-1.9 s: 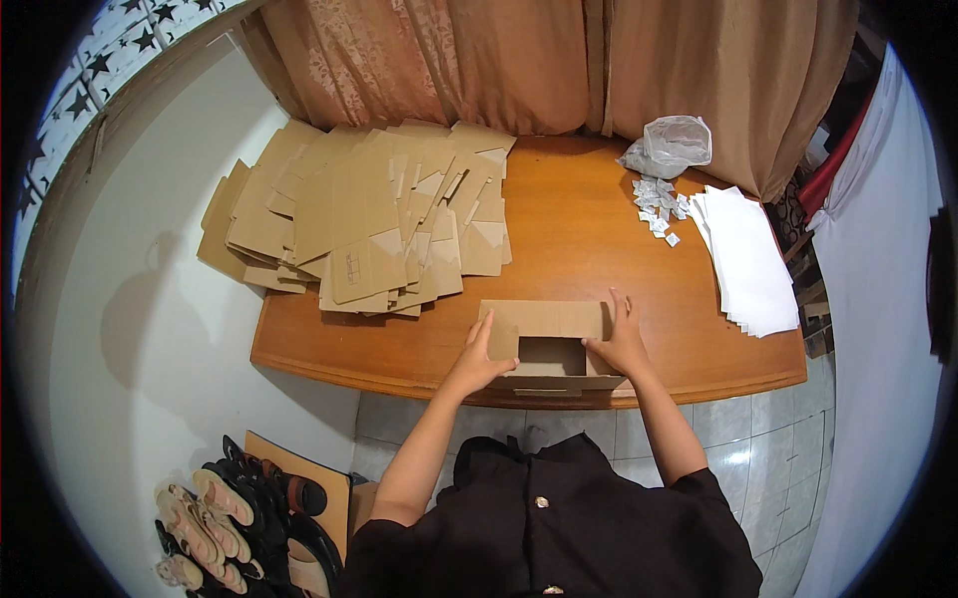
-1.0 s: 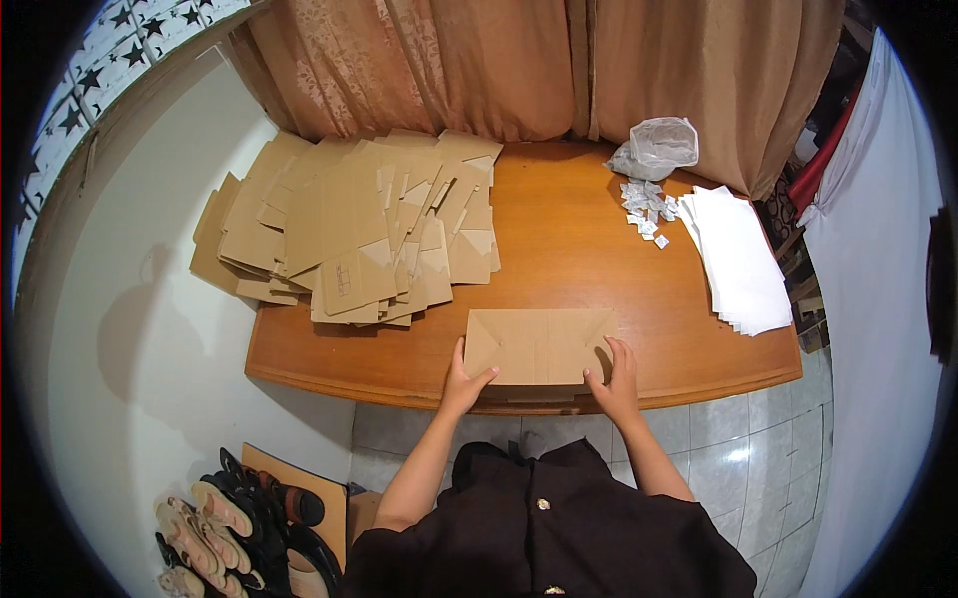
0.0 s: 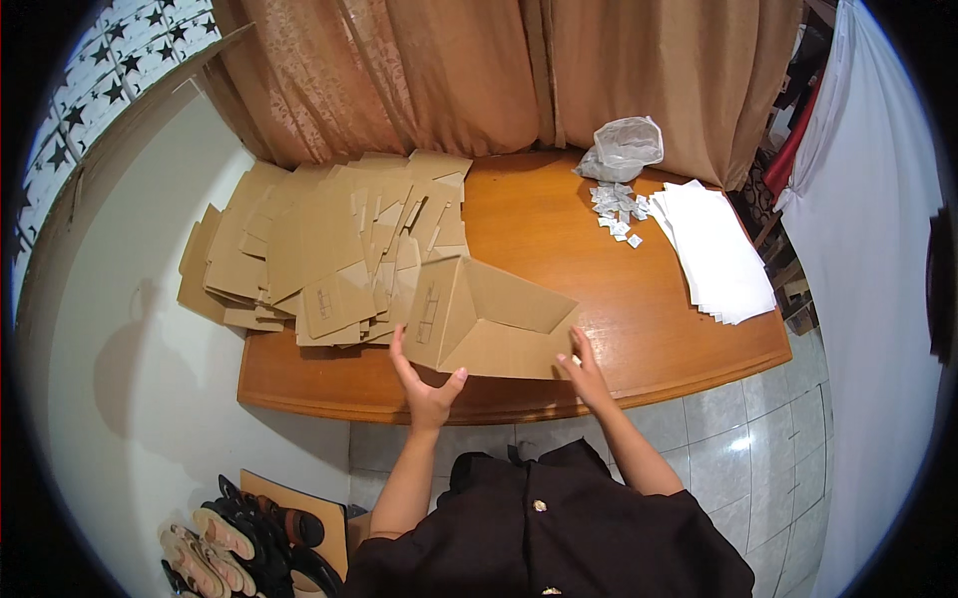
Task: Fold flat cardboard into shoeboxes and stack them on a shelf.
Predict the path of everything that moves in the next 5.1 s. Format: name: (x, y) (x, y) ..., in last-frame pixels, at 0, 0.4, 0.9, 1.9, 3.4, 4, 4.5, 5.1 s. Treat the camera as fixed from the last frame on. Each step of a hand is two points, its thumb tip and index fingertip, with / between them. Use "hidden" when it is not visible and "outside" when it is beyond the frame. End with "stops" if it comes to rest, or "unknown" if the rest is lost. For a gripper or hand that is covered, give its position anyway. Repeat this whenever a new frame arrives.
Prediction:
brown cardboard shoebox: (488, 318) (530, 316) (551, 335) (528, 302) (585, 269) stops
white paper sheet: (716, 251) (716, 251) (716, 251) (716, 251) (717, 247) (736, 226) (710, 290) (609, 276)
left hand: (464, 369)/(407, 326) (559, 383)/(571, 352) (540, 387)/(547, 351) (492, 273)/(486, 242) (557, 331)/(552, 319) (634, 290)/(631, 275) (646, 246)/(647, 247) (560, 243)/(516, 220)
right hand: (560, 357)/(574, 328) (592, 337)/(599, 312) (614, 354)/(629, 334) (573, 390)/(580, 367) (708, 292)/(708, 293) (716, 288)/(712, 277) (752, 301)/(749, 284) (653, 288)/(660, 270)

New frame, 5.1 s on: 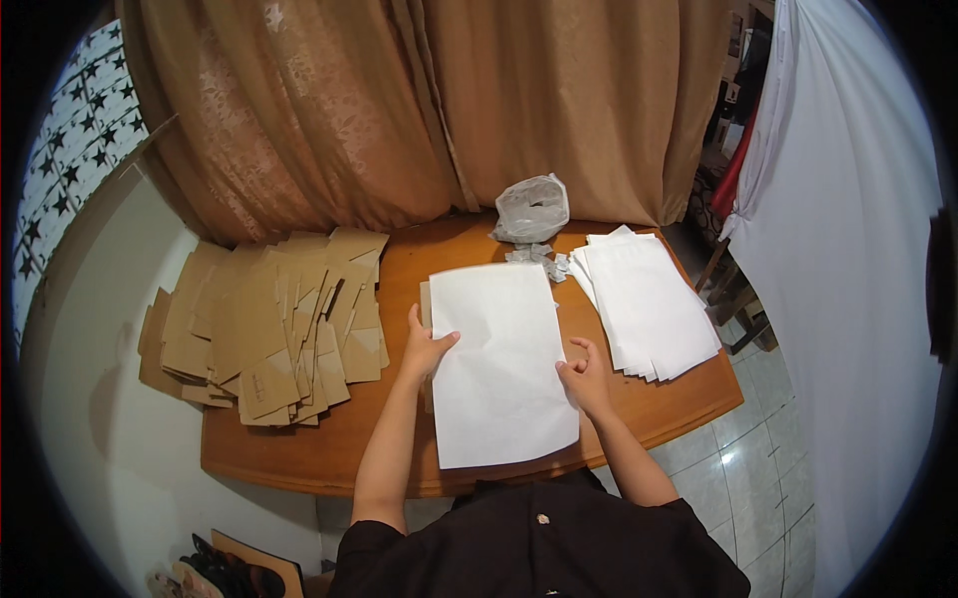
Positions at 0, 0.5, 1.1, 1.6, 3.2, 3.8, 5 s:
brown cardboard shoebox: (427, 341) (427, 341) (427, 341) (427, 341) (427, 341) (427, 341) (492, 352)
white paper sheet: (500, 363) (499, 359) (500, 370) (500, 364) (484, 395) (490, 395) (486, 379)
left hand: (457, 328)/(418, 304) (516, 394)/(520, 370) (528, 397)/(528, 389) (474, 428)/(476, 412) (448, 388)/(451, 381) (452, 381)/(454, 376) (450, 420)/(447, 414)
right hand: (559, 365)/(568, 344) (547, 372)/(549, 358) (568, 338)/(567, 326) (556, 332)/(553, 328) (527, 393)/(516, 380) (500, 399)/(492, 383) (554, 299)/(559, 295)

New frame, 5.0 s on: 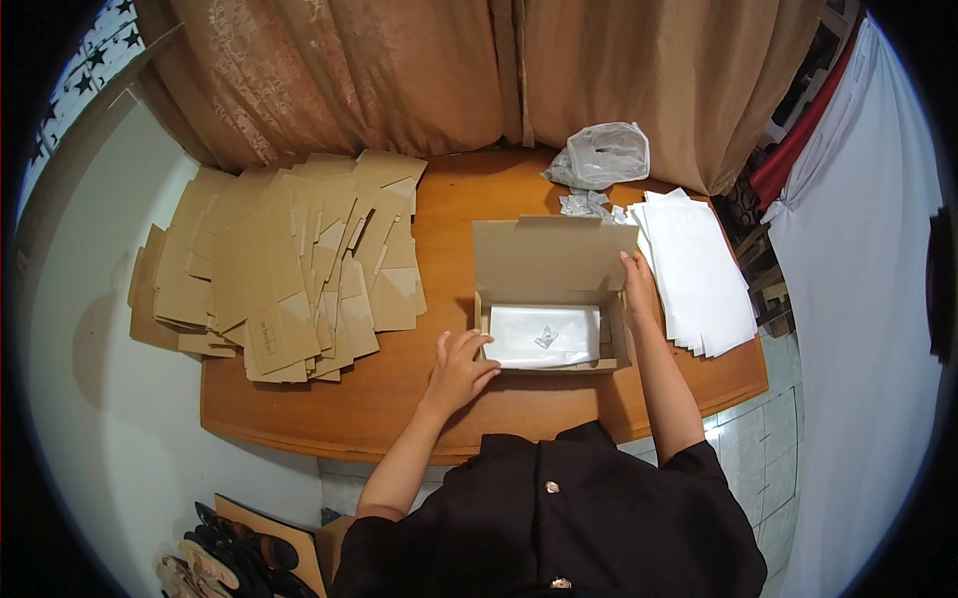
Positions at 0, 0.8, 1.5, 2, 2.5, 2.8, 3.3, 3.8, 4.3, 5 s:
brown cardboard shoebox: (552, 306) (546, 325) (556, 323) (554, 322) (544, 334) (531, 341) (496, 411) outside hidden hidden
left hand: (499, 380)/(496, 373) (489, 373)/(449, 344) (515, 364)/(498, 334) (507, 359)/(501, 336) (496, 353)/(487, 332) (524, 382)/(497, 356) (482, 462)/(452, 436) outside unknown
right hand: (622, 256)/(622, 251) (588, 362)/(610, 336) (587, 372)/(593, 352) (613, 344)/(615, 336) (594, 329)/(610, 321) (578, 362)/(587, 367) (567, 467)/(559, 422) outside unknown

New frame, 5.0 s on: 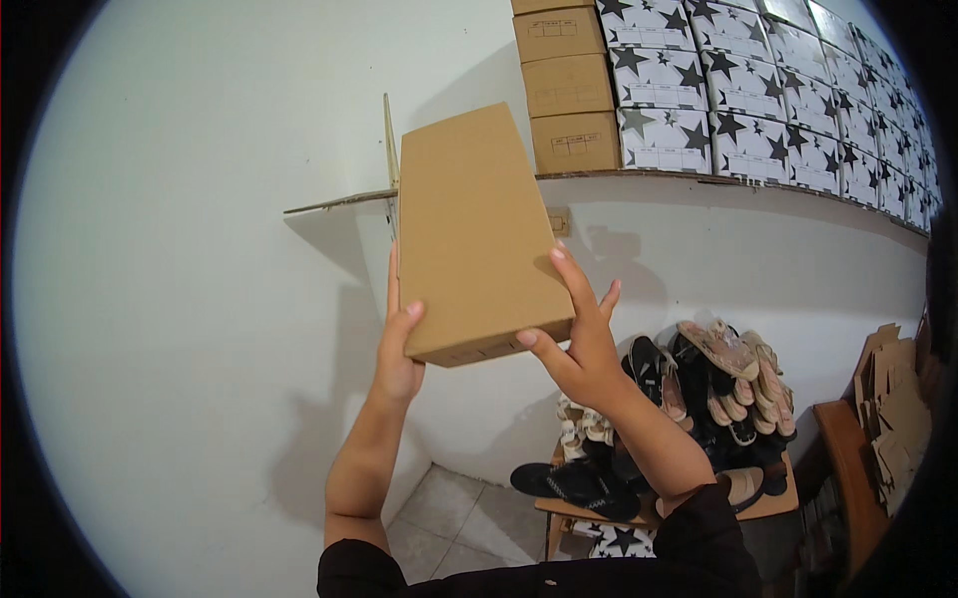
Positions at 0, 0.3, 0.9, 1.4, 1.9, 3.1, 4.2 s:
brown cardboard shoebox: (476, 239) (476, 184) (467, 155) (489, 154) (489, 156) hidden hidden
brown cardboard shoebox: (895, 419) (895, 419) (895, 419) (895, 419) (895, 419) (895, 419) (898, 440)
left hand: (419, 303)/(405, 246) (401, 196)/(424, 171) (423, 140)/(395, 119) (470, 161)/(456, 138) (475, 249)/(485, 229) (819, 524)/(830, 513) (888, 470)/(892, 443)
right hand: (519, 337)/(550, 256) (505, 240)/(532, 178) (498, 167)/(523, 117) (506, 183)/(520, 161) (712, 266)/(711, 248) unknown

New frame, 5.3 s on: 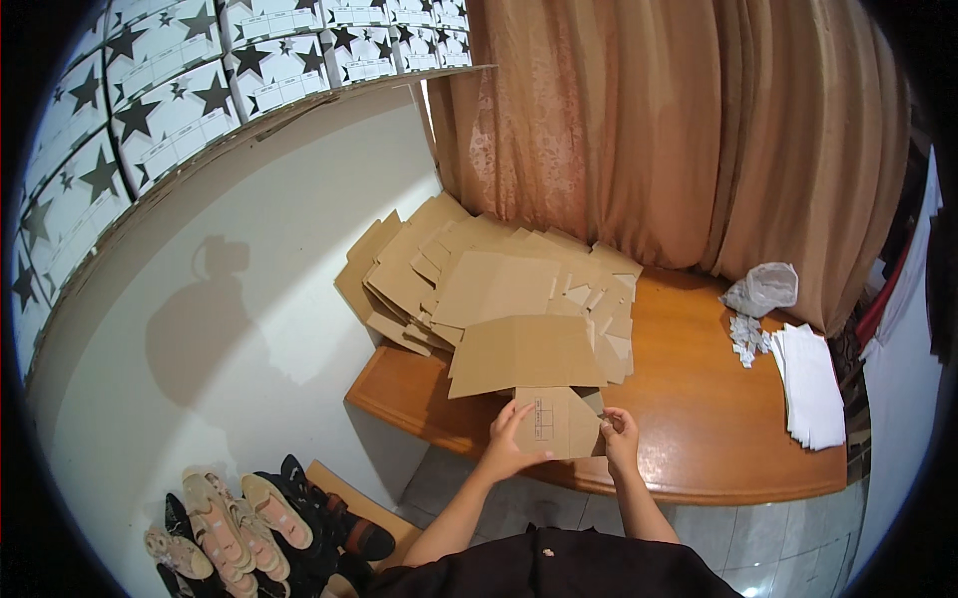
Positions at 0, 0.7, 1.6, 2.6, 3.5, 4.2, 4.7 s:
brown cardboard shoebox: (531, 381) (610, 350) (709, 345) (707, 381) (697, 418) (687, 407) (720, 381)
left hand: (548, 452)/(533, 407) (549, 401)/(540, 391) (591, 351)/(598, 350) (617, 367)/(630, 380) (613, 368)/(619, 378) (604, 396)/(597, 405) (704, 386)/(704, 365)
right hand: (602, 425)/(604, 410) (700, 439)/(703, 426) (773, 359)/(761, 356) (767, 379)/(753, 374) (746, 390)/(726, 409) (733, 395)/(741, 385) (728, 415)/(755, 378)

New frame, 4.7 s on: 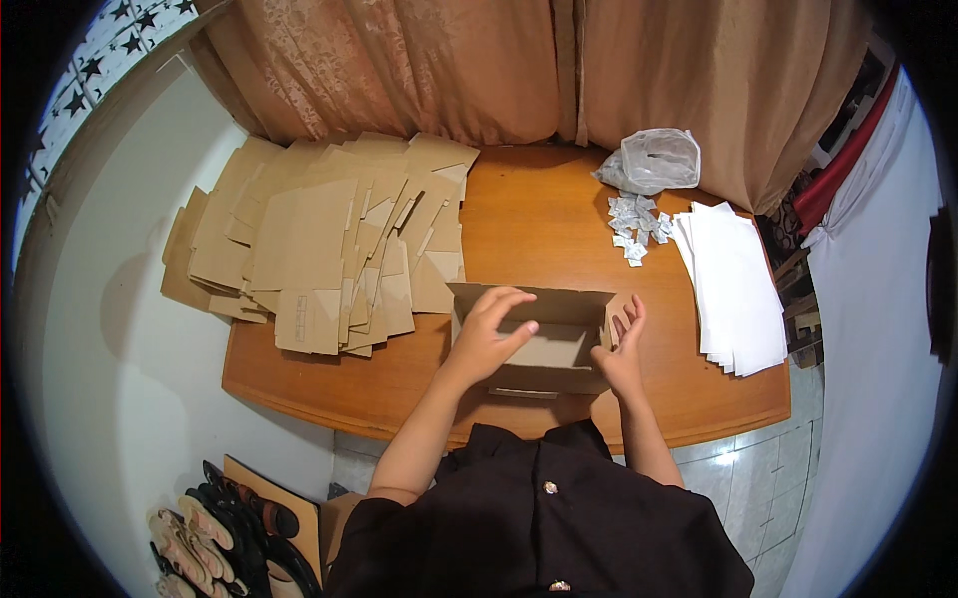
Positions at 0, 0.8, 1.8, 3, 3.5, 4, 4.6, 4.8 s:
brown cardboard shoebox: (536, 341) (546, 347) (543, 357) (542, 333) (545, 331) (517, 302) (584, 321) (595, 317)
left hand: (533, 331)/(532, 299) (490, 364)/(501, 337) (478, 342)/(449, 302) (489, 359)/(463, 319) (480, 344)/(472, 327) (472, 328)/(441, 287) (608, 390)/(603, 358) (598, 375)/(605, 346)
right hand: (597, 350)/(635, 297) (655, 352)/(669, 319) (580, 412)/(586, 387) (589, 356)/(598, 335) (580, 358)/(583, 339) (574, 343)/(596, 315) (682, 321)/(677, 293) (652, 340)/(682, 295)

